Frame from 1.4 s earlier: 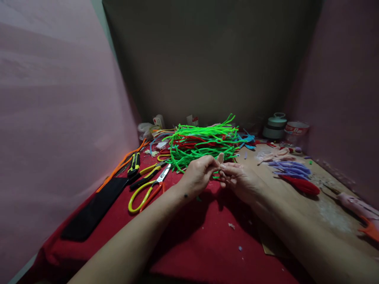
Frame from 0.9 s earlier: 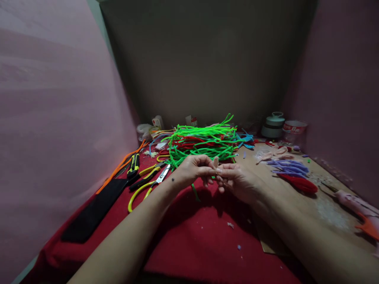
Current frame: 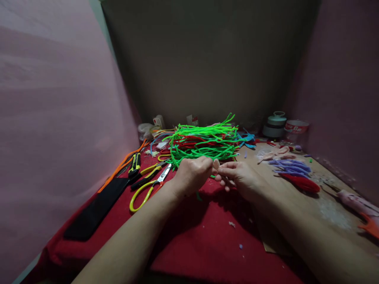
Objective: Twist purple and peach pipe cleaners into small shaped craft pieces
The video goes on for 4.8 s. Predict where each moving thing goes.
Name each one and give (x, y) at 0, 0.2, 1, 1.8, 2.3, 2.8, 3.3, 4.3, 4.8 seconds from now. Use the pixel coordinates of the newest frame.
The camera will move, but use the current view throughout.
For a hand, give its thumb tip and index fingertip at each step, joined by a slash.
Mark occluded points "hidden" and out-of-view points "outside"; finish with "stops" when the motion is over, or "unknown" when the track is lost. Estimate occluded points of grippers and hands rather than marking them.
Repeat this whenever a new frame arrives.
peach pipe cleaner piece: (216, 166) (217, 166) (218, 170) (218, 168) (216, 168) (215, 171) (216, 170) (225, 159) (224, 162)
green pipe cleaner: (198, 195) (198, 193) (198, 191) (199, 195) (197, 191) (195, 186) (196, 187) (213, 176) (221, 171)
left hand: (215, 167)/(208, 172) (216, 172)/(214, 171) (218, 165)/(217, 168) (220, 166)/(217, 169) (217, 157)/(215, 169) (215, 165)/(214, 167) (217, 164)/(217, 165) (226, 169)/(225, 174) (226, 178)/(222, 182)
right hand: (215, 169)/(217, 173) (215, 166)/(219, 174) (214, 171)/(219, 175) (215, 173)/(219, 177) (214, 171)/(218, 177) (213, 177)/(217, 180) (213, 174)/(217, 178) (221, 164)/(221, 166) (220, 164)/(224, 171)

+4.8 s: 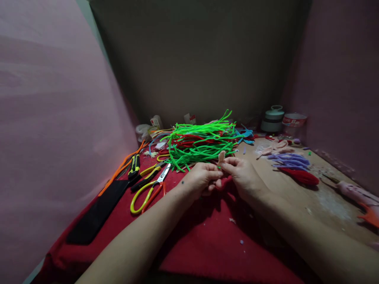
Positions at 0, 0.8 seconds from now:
peach pipe cleaner piece: (221, 159) (217, 174)
green pipe cleaner: (219, 168) (197, 189)
left hand: (225, 175)/(221, 179) (219, 162)/(216, 164)
right hand: (217, 161)/(222, 168) (213, 168)/(219, 177)

